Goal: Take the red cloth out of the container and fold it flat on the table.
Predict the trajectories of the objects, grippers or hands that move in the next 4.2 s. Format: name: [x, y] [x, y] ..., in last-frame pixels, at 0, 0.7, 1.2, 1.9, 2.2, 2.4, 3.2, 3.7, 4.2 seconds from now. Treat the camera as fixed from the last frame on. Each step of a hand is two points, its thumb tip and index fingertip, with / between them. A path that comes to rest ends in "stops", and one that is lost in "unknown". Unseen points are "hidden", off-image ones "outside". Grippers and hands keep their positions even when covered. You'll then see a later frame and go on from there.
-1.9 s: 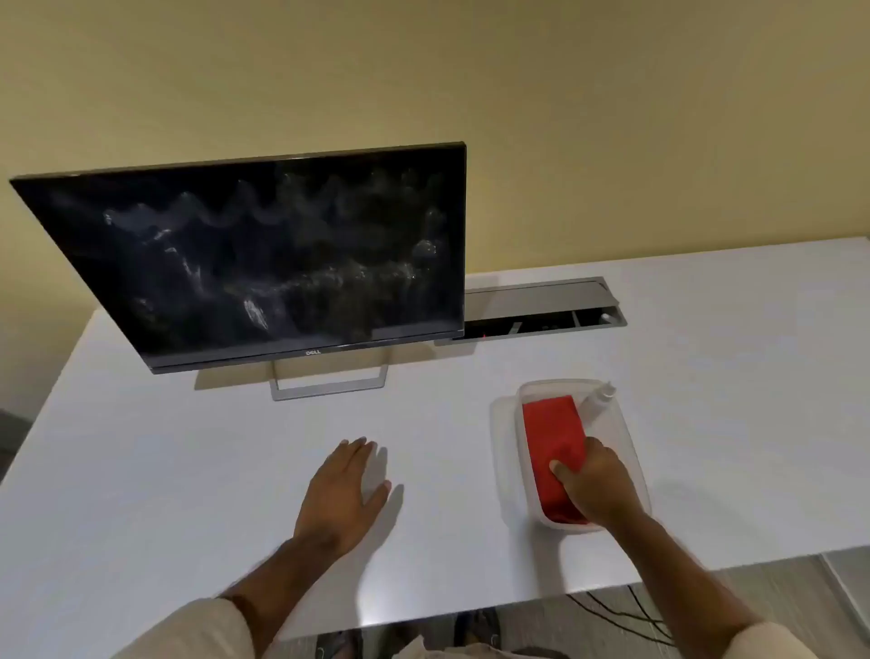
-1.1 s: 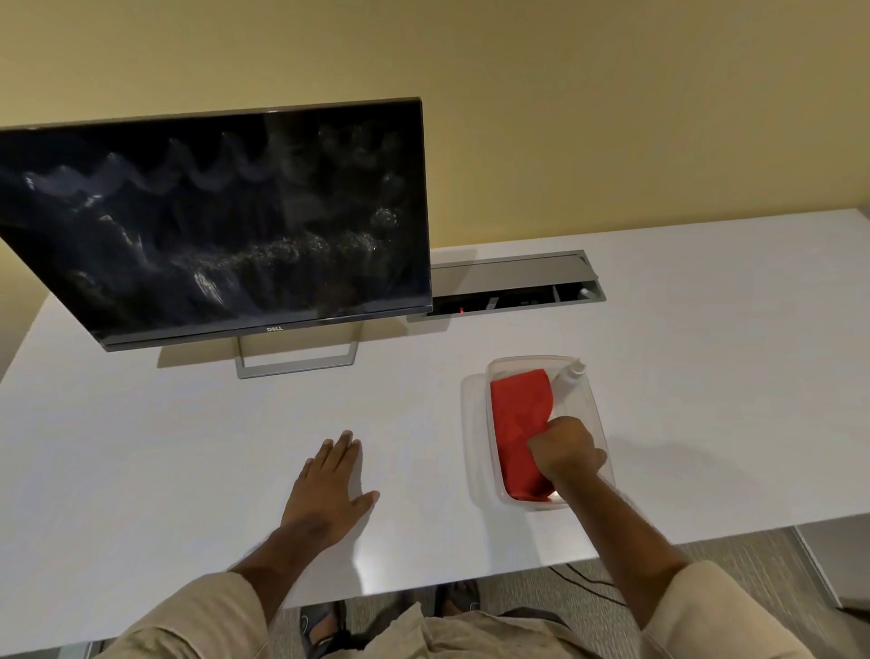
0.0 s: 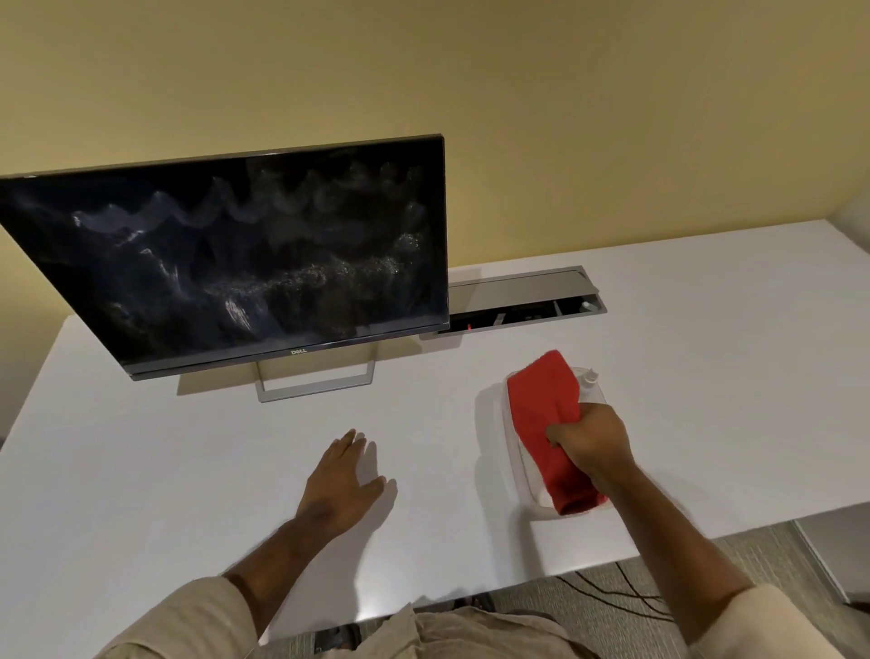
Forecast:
red cloth: [551, 424] [365, 412] [333, 460] [322, 467] [327, 463] [334, 470] [363, 481] stops
left hand: [384, 472]/[360, 430] [372, 403]/[396, 402] [328, 435]/[345, 424] [329, 446]/[346, 431] [299, 443]/[315, 431] [284, 448]/[292, 435] [335, 504]/[335, 458] [351, 503]/[328, 426] [346, 539]/[322, 440]
right hand: [551, 434]/[556, 435] [381, 465]/[370, 422] [348, 434]/[355, 410] [321, 438]/[329, 431] [383, 411]/[375, 410] [412, 407]/[398, 410] [405, 485]/[413, 447] [427, 499]/[422, 453] [413, 510]/[404, 415]

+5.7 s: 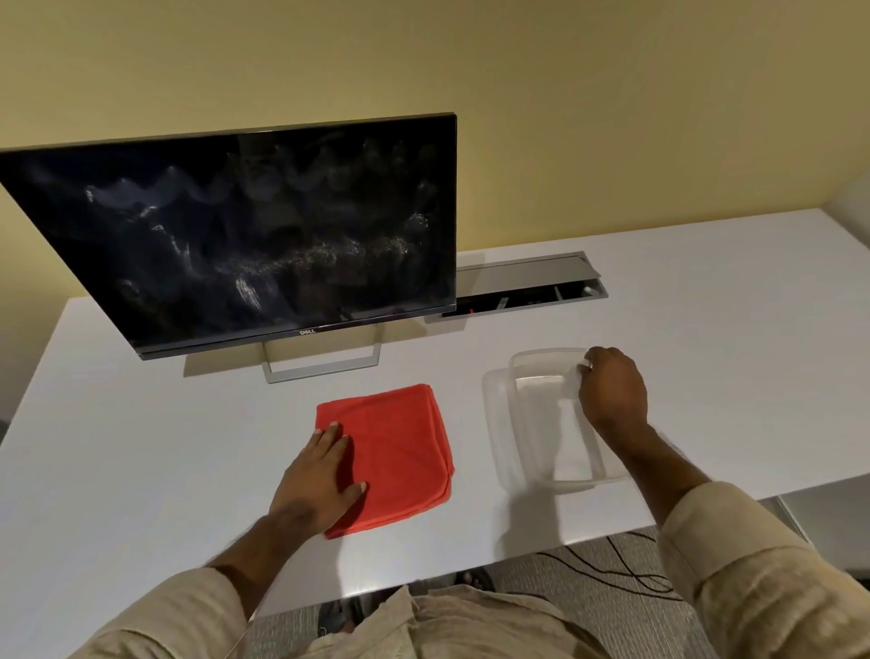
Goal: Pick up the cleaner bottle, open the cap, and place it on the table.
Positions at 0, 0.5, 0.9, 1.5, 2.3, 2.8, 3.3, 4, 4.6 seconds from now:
small white spray bottle: [583, 372] [504, 371] [406, 419] [378, 431] [377, 428] [427, 422] [454, 473] [452, 428] [453, 462]
left hand: [372, 477]/[345, 426] [392, 455]/[377, 406] [427, 440]/[416, 397] [397, 446]/[383, 420] [383, 454]/[382, 422] [374, 478]/[347, 421] [352, 511]/[323, 445] [348, 499]/[325, 444] [336, 489]/[325, 448]
right hand: [591, 367]/[591, 368] [513, 351]/[519, 347] [405, 389]/[417, 398] [376, 414]/[369, 402] [359, 429]/[370, 371] [409, 418]/[421, 372] [441, 485]/[436, 432] [436, 432]/[433, 396] [438, 473]/[423, 433]

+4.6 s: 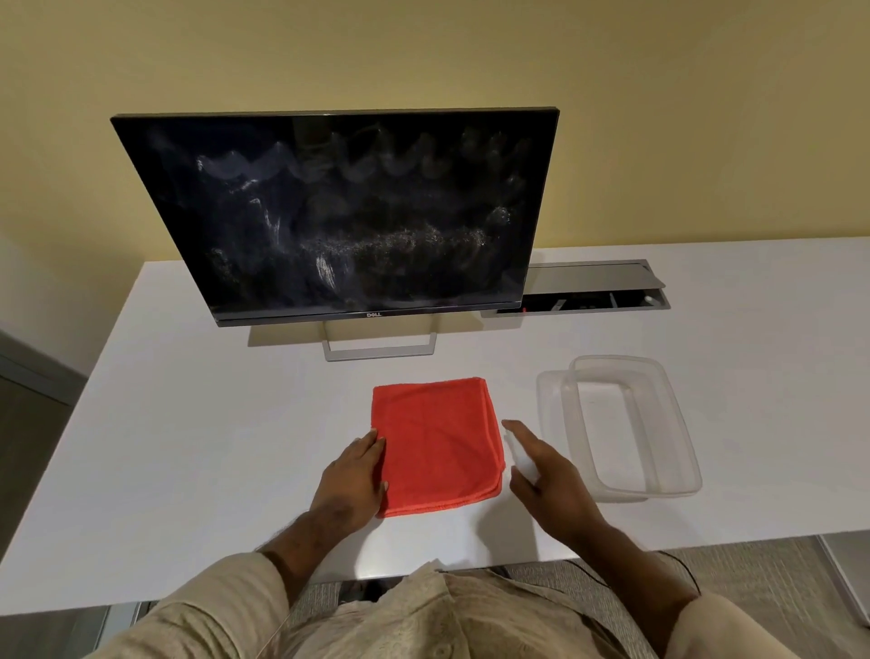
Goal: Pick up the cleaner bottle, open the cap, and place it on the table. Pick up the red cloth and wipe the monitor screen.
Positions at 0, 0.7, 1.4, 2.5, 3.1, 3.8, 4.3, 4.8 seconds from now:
red cloth: [436, 446] [436, 446] [436, 446] [436, 446] [433, 452] [427, 451] [415, 453] [420, 436]
small white spray bottle: [522, 458] [542, 411] [544, 363] [552, 338] stops
left hand: [391, 470]/[381, 430] [398, 469]/[378, 424] [415, 425]/[397, 380] [416, 421]/[398, 377] [399, 440]/[376, 410] [385, 422]/[383, 421] [371, 446]/[372, 447] [364, 437]/[351, 417]
right hand: [509, 467]/[494, 426] [531, 422]/[530, 377] [537, 341]/[538, 337] [552, 327]/[562, 319] [514, 384]/[512, 377] [429, 480]/[449, 489] [451, 465]/[467, 454] [471, 455]/[473, 406]

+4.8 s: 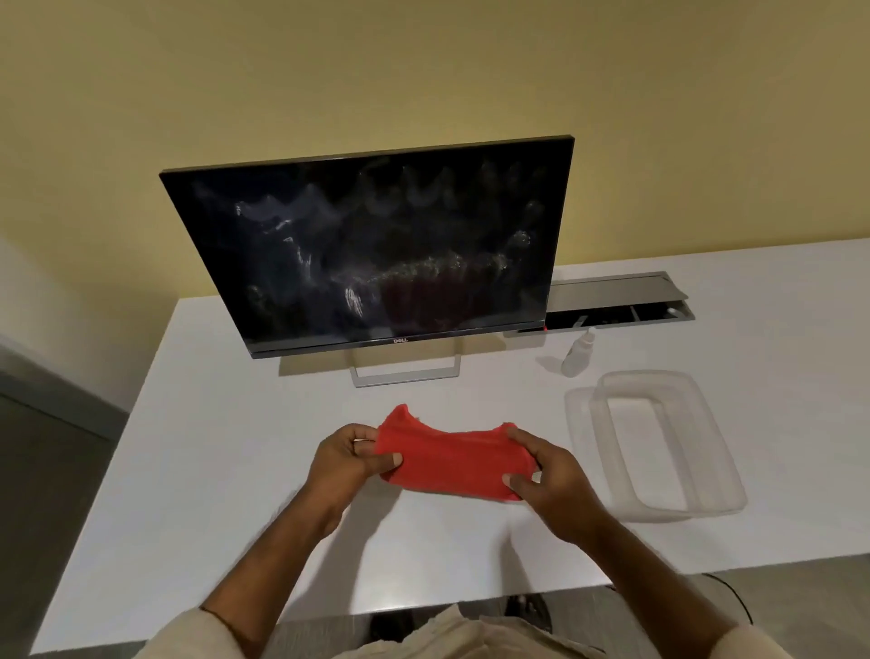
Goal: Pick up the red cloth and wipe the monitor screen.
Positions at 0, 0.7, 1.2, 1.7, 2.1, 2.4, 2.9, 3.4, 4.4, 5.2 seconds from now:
red cloth: [454, 459] [493, 440] [473, 418] [371, 373] [319, 340] [266, 312] [231, 282] [223, 258] [224, 233] [193, 220]
left hand: [400, 462]/[386, 443] [429, 455]/[437, 428] [408, 410]/[418, 391] [328, 339]/[330, 295] [286, 296]/[305, 264] [285, 270]/[292, 238] [240, 234]/[237, 197] [139, 184]/[149, 175] [158, 176]/[170, 164] [157, 180]/[170, 170]
right hand: [507, 477]/[505, 427] [551, 434]/[559, 430] [531, 404]/[538, 399] [430, 379]/[433, 368] [362, 360]/[373, 344] [263, 317]/[280, 288] [244, 272]/[243, 215] [247, 243]/[231, 177] [234, 226]/[214, 183] [210, 209]/[191, 169]

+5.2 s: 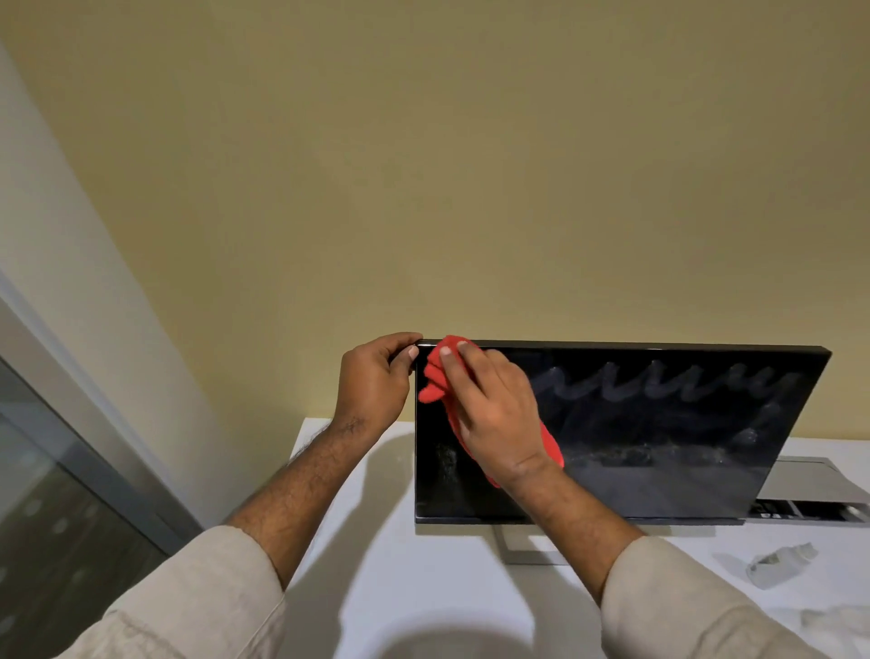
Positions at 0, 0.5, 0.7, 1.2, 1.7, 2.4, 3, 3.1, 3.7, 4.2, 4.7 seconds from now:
red cloth: [446, 394] [516, 408] [464, 410] [468, 403] [508, 486] [502, 487] [499, 497] [509, 521] [496, 559] [515, 582] [498, 584]
right hand: [457, 382]/[454, 345] [537, 388]/[551, 338] [474, 404]/[471, 356] [476, 377]/[475, 331] [459, 490]/[429, 460] [447, 486]/[420, 457] [443, 506]/[423, 487] [450, 528]/[430, 519] [433, 551]/[416, 527] [470, 568]/[461, 531] [455, 566]/[445, 533]

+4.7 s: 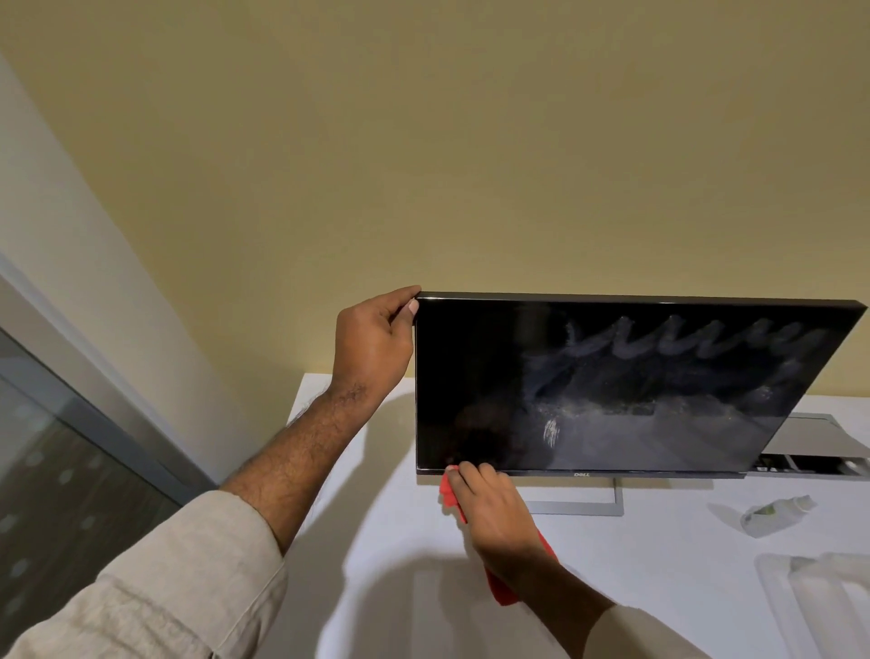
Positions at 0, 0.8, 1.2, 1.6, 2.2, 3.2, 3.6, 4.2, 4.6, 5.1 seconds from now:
red cloth: [498, 533] [485, 499] [461, 505] [472, 419] [501, 372] [586, 346] [539, 441] [534, 442] [540, 431] [572, 501]
left hand: [407, 303]/[414, 287] [467, 339]/[501, 287] [462, 335]/[502, 286] [469, 329]/[505, 288] [475, 329]/[505, 289] [463, 324]/[504, 289] [447, 326]/[500, 287] stops
right hand: [456, 515]/[447, 485] [489, 486]/[482, 457] [475, 473]/[468, 450] [496, 403]/[501, 353] [501, 389]/[518, 333] [579, 353]/[619, 307] [500, 458]/[468, 422] [488, 459]/[457, 424] [516, 445]/[484, 391] [520, 518]/[501, 472]

